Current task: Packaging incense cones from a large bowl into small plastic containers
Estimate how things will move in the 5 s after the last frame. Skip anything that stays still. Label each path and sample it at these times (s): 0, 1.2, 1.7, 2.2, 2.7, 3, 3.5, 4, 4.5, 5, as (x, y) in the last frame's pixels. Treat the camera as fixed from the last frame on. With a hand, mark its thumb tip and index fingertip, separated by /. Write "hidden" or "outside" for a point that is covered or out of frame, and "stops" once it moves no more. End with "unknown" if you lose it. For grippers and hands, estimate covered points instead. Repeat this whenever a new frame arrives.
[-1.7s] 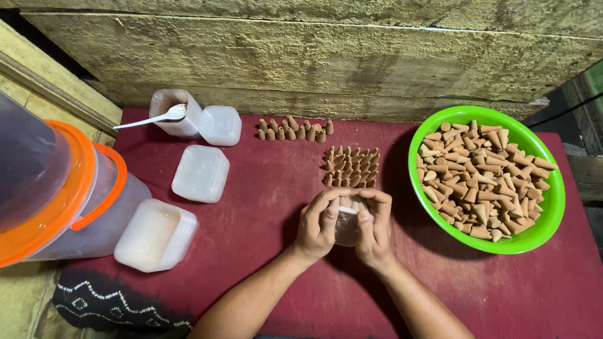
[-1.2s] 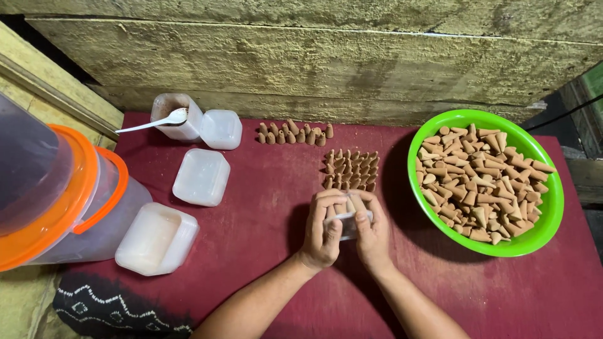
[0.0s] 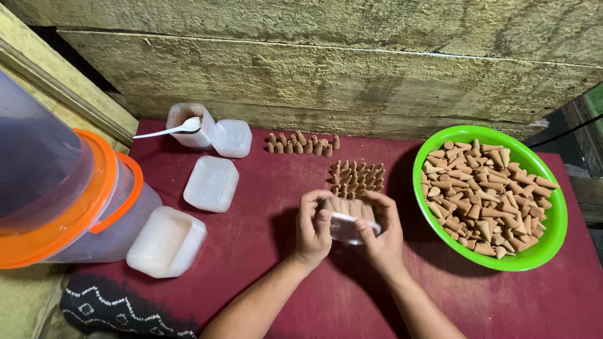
lidded clear plastic container of incense cones: (350, 221) (352, 223) (356, 227) (344, 217) (350, 219) (353, 224) (343, 206) (329, 224) (343, 225) (325, 206)
left hand: (321, 211)/(329, 193) (350, 214)/(350, 205) (345, 219)/(353, 204) (325, 198)/(334, 188) (354, 212)/(349, 190) (352, 209)/(352, 194) (326, 198)/(314, 171) (324, 208)/(343, 180) (348, 221)/(347, 179) (292, 184)/(319, 164)
right hand: (357, 219)/(369, 192) (381, 210)/(376, 181) (365, 222)/(369, 202) (363, 214)/(359, 188) (359, 213)/(358, 186) (364, 207)/(355, 192) (345, 224)/(367, 193) (331, 251)/(341, 205) (352, 232)/(346, 213) (359, 227)/(360, 214)

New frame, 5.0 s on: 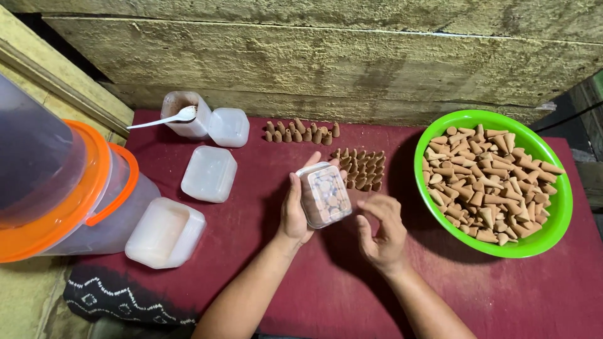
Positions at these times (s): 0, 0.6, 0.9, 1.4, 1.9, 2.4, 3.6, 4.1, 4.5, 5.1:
lidded clear plastic container of incense cones: (324, 195) (339, 212) (345, 210) (341, 197) (374, 192) (373, 191) (327, 200) (346, 201) (351, 200) (346, 200)
left hand: (290, 173)/(317, 152) (323, 181)/(341, 172) (317, 183)/(342, 169) (349, 214)/(334, 168) (338, 230)/(349, 177) (335, 224)/(349, 180) (311, 169)/(340, 180) (335, 199)/(342, 176) (355, 216)/(348, 183) (349, 207)/(345, 184)
right hand: (359, 216)/(360, 202) (329, 257)/(353, 183) (331, 243)/(377, 181) (356, 222)/(372, 173) (391, 196)/(361, 190) (392, 197)/(359, 189) (358, 215)/(368, 187) (349, 209)/(371, 205) (354, 205)/(369, 188) (375, 203)/(361, 190)

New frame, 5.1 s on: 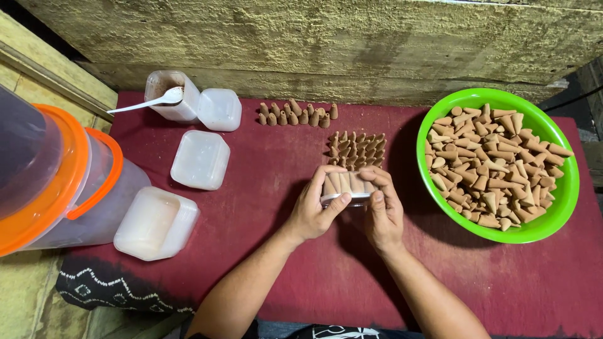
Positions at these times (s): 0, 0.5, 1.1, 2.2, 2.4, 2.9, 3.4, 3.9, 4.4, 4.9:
lidded clear plastic container of incense cones: (346, 187) (349, 188) (350, 208) (350, 202) (348, 204) (350, 206) (354, 198) (357, 191) (356, 201) (355, 197)
left hand: (350, 196)/(345, 171) (338, 192)/(348, 175) (357, 199)/(354, 183) (329, 189)/(341, 171) (328, 187)/(344, 174) (351, 186)/(349, 179) (349, 191)/(349, 183) (341, 178)/(347, 176) (361, 189)/(356, 181) (340, 176)/(344, 175)
right hand: (377, 191)/(362, 177) (387, 189)/(376, 158) (374, 190)/(356, 172) (376, 196)/(365, 171) (372, 192)/(359, 169) (361, 196)/(353, 179) (360, 194)/(372, 174) (393, 183)/(376, 157) (382, 180)/(366, 169) (382, 175)/(360, 161)

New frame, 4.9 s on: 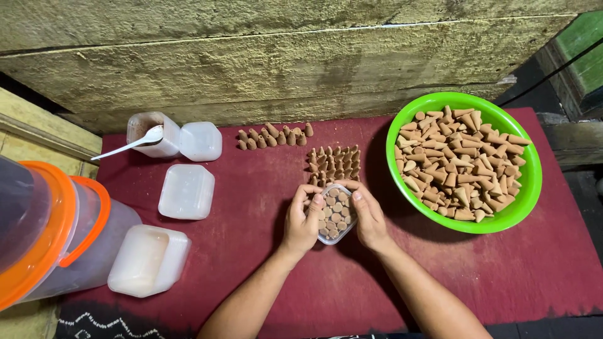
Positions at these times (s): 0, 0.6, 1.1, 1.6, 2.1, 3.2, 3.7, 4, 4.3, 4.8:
lidded clear plastic container of incense cones: (333, 214) (324, 202) (319, 189) (336, 188) (322, 195) (369, 230) (510, 280) (556, 243) (560, 206) (553, 200)
left hand: (316, 196)/(321, 193) (304, 186)/(313, 169) (301, 183)/(299, 170) (305, 195)/(304, 180) (317, 198)/(298, 165) (363, 264)/(342, 194) (500, 306)/(496, 258) (541, 263)/(538, 212) (552, 226)/(541, 180) (548, 218)/(542, 175)
right hand: (353, 191)/(333, 179) (340, 198)/(335, 175) (348, 211)/(343, 169) (339, 206)/(371, 167) (320, 226)/(350, 177) (384, 266)/(391, 191) (526, 312)/(540, 254) (560, 273)/(594, 233) (570, 229)/outside (556, 225)/(595, 197)

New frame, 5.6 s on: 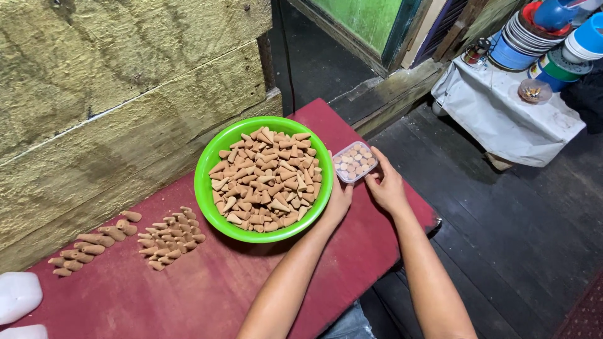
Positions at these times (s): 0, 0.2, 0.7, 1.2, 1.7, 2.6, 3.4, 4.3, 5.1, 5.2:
empty clear plastic container: outside outside outside outside outside outside outside outside (72, 320) (95, 300)
left hand: (353, 182)/(328, 153) (352, 181)/(328, 152) (348, 194)/(332, 167) (337, 228)/(328, 193) (262, 280)/(263, 257) outside outside outside (39, 325)/(71, 287) (61, 303)/(81, 279)
right hand: (368, 177)/(373, 147) (368, 177)/(373, 147) (373, 176)/(380, 148) (378, 191)/(384, 165) (335, 230)/(325, 219) outside/(158, 338) outside outside (92, 314)/(60, 321) (122, 291)/(82, 293)

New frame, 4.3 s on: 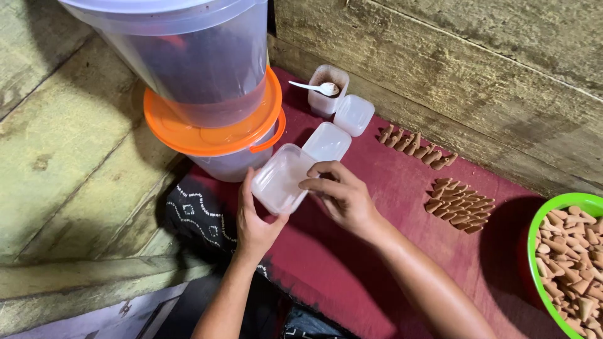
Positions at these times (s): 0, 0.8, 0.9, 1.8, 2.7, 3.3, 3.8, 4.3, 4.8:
empty clear plastic container: (284, 179) (451, 195) (442, 191) (470, 191) (458, 179) (452, 188) (468, 205) (454, 191) (447, 196)
left hand: (288, 208)/(249, 169) (402, 165)/(421, 163) (395, 160)/(408, 159) (413, 171)/(435, 158) (388, 151)/(428, 145) (398, 169)/(426, 158) (405, 182)/(434, 172) (405, 170)/(428, 152) (401, 175)/(424, 155)
right hand: (310, 189)/(302, 188) (459, 208)/(457, 194) (455, 209)/(456, 186) (392, 240)/(402, 190) (425, 207)/(432, 188) (408, 229)/(420, 184) (391, 230)/(398, 197) (411, 224)/(416, 222) (413, 231)/(418, 192)

